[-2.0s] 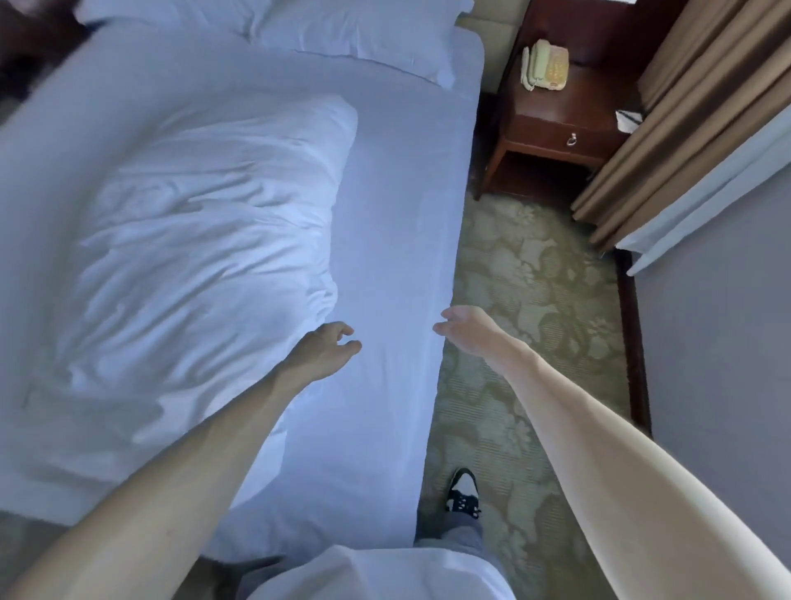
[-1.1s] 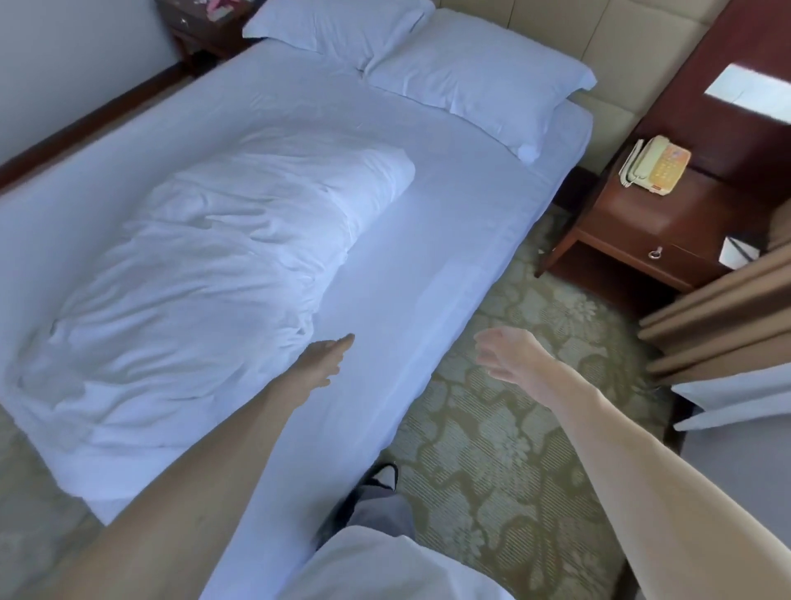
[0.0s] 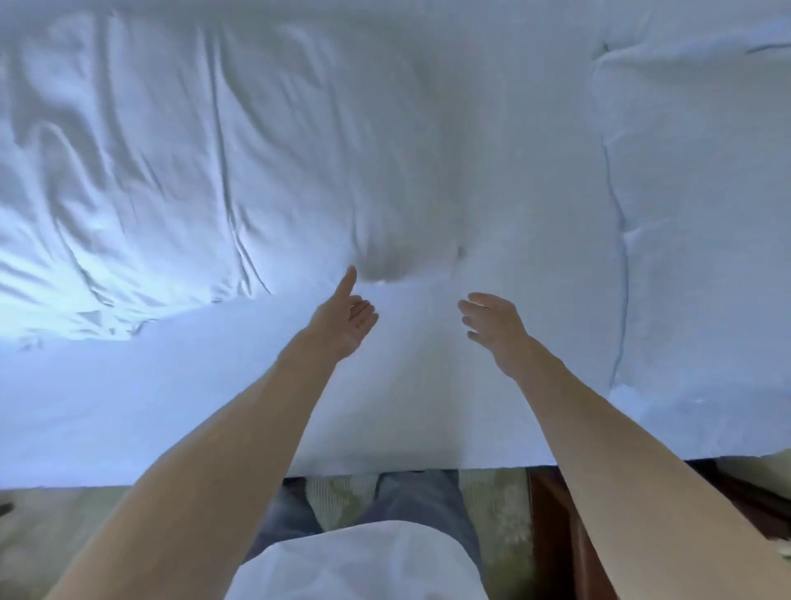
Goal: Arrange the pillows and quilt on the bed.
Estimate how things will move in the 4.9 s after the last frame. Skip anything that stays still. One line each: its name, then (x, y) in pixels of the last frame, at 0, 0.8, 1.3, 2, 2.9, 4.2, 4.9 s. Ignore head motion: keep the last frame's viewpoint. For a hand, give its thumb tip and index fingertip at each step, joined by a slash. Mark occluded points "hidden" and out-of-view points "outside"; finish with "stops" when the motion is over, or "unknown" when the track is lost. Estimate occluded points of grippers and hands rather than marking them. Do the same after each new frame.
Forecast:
white quilt: (161, 173) (161, 198) (138, 188) (138, 185) (146, 198) (161, 215) (166, 225)
left hand: (358, 268)/(367, 300) (363, 267)/(361, 269) (340, 328)/(343, 324) (327, 323)/(331, 329) (307, 279)/(309, 280) (343, 336)/(334, 338) (378, 352)/(375, 356)
right hand: (458, 307)/(464, 300) (438, 257)/(436, 253) (444, 294)/(445, 285) (434, 173)/(434, 163) (408, 139)/(404, 129) (433, 165)/(429, 153) (428, 201)/(423, 188)

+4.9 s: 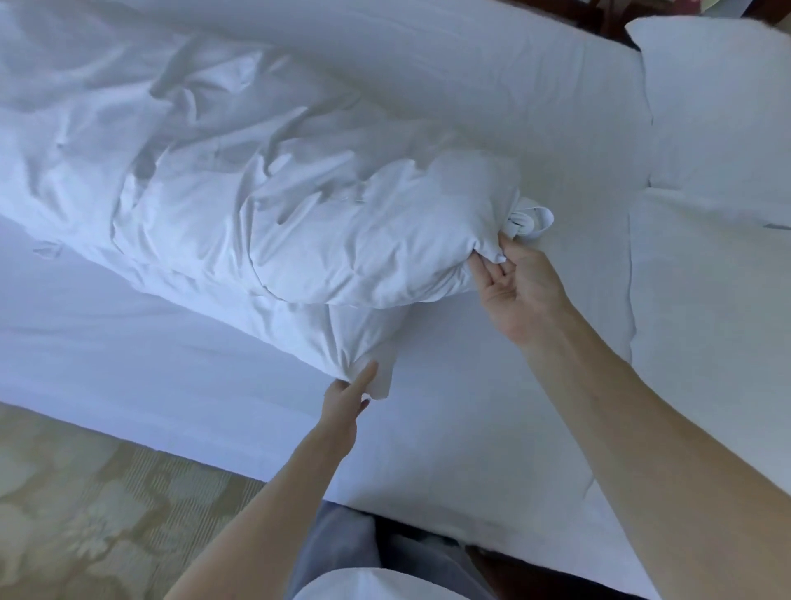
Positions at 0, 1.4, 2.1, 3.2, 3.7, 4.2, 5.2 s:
white quilt: (229, 192) (242, 229) (278, 286) (354, 318) (354, 318) (354, 318) (239, 352)
left hand: (381, 364)/(373, 370) outside outside outside outside outside outside
right hand: (485, 228)/(483, 217) outside outside outside outside (2, 284)/(27, 284) outside

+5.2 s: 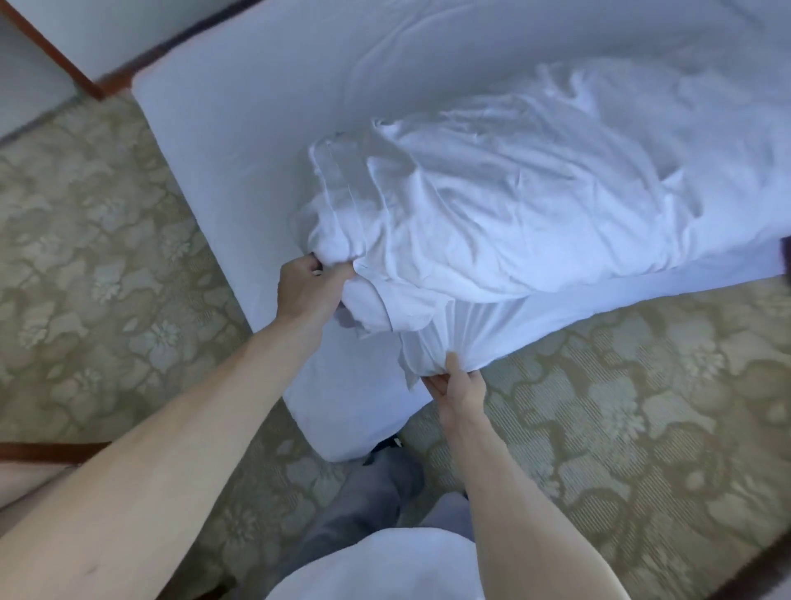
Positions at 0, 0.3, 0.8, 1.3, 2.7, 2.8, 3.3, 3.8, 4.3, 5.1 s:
white quilt: (556, 198) (575, 227) (592, 230) (498, 178) (484, 147) (484, 147) (484, 147) (484, 147) (484, 147) (429, 165)
left hand: (358, 266)/(346, 278) (364, 336)/(357, 342) (365, 308)/(355, 314) (212, 57)/(198, 50) (367, 290)/(358, 301) (387, 307)/(378, 318) (338, 299)/(327, 310) (261, 242)/(259, 253) (255, 192)/(263, 202) (285, 158)/(290, 165)
right hand: (447, 355)/(446, 352) (475, 441)/(472, 435) (609, 342)/(586, 365) outside (588, 292)/(585, 298) (623, 308)/(616, 317) (506, 282)/(502, 283) (337, 273)/(337, 273) (308, 252)/(311, 258) (332, 211)/(332, 224)

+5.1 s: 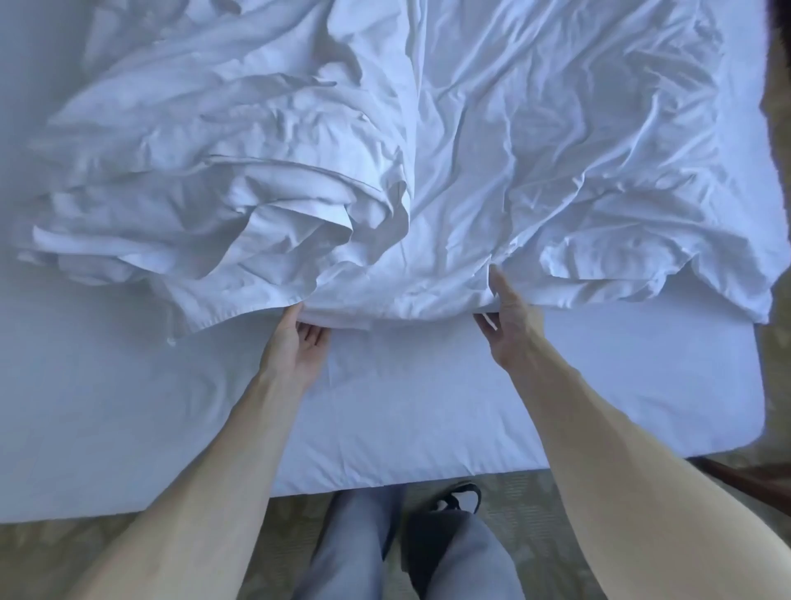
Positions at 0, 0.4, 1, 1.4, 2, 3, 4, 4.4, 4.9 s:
white quilt: (426, 111) (428, 132) (462, 162) (508, 251) (564, 214) (514, 158) (456, 131) stops
left hand: (307, 298)/(314, 298) (305, 304)/(301, 294) (329, 459)/(323, 451) (368, 582)/(368, 567) (698, 468)/(663, 451) outside/(775, 337) outside outside outside
right hand: (486, 265)/(488, 279) (489, 321)/(489, 331) (548, 468)/(551, 480) (585, 564)/(580, 569) outside/(775, 482) outside/(765, 344) outside outside outside

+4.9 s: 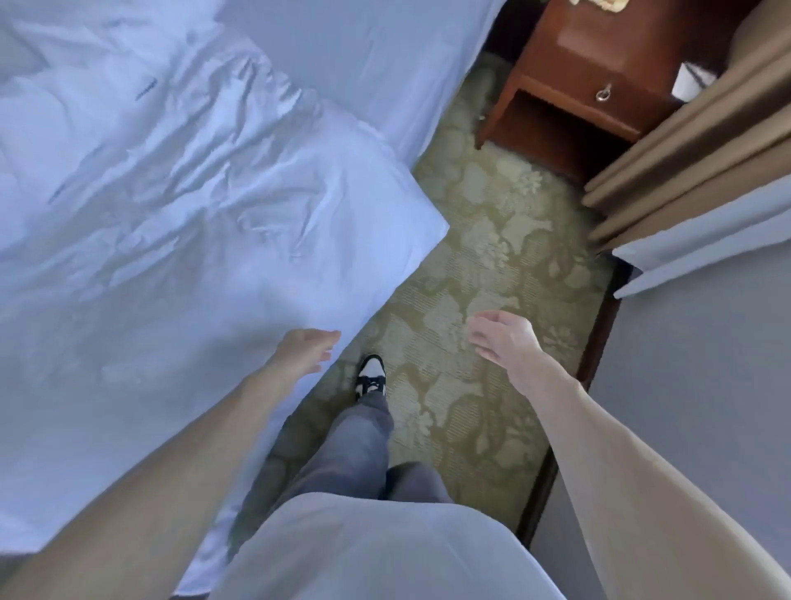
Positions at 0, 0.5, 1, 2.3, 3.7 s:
white quilt: (136, 210) (136, 210) (136, 210) (199, 237) (232, 218)
left hand: (339, 332)/(333, 340) (378, 332)/(380, 333) (376, 355)/(382, 372) (368, 319)/(366, 316) (398, 502)/(401, 502)
right hand: (469, 322)/(471, 321) (465, 228)/(467, 226) (445, 220)/(449, 224) (503, 167)/(494, 162) (473, 304)/(475, 302)

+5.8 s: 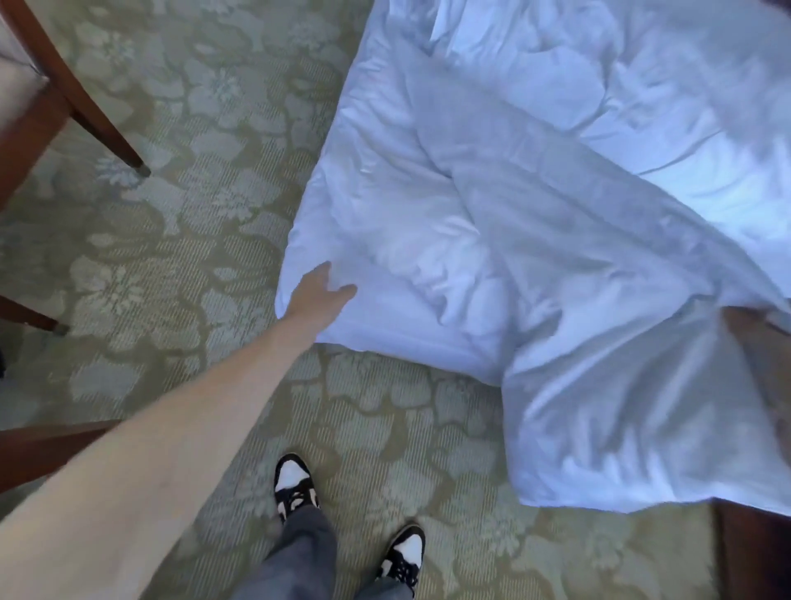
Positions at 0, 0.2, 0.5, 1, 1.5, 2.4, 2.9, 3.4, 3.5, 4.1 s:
white quilt: hidden (603, 201) (612, 203) (611, 220) (575, 272) (580, 324) (589, 338) (585, 298) (609, 285) (773, 179)
left hand: (357, 285)/(330, 265) (371, 231)/(345, 211) (398, 180)/(394, 192) (370, 357)/(362, 325) (354, 432)/(355, 417) (361, 482)/(374, 504) (343, 499)/(344, 496) (345, 505)/(338, 514) (338, 527)/(326, 521) (270, 200)/(283, 190)

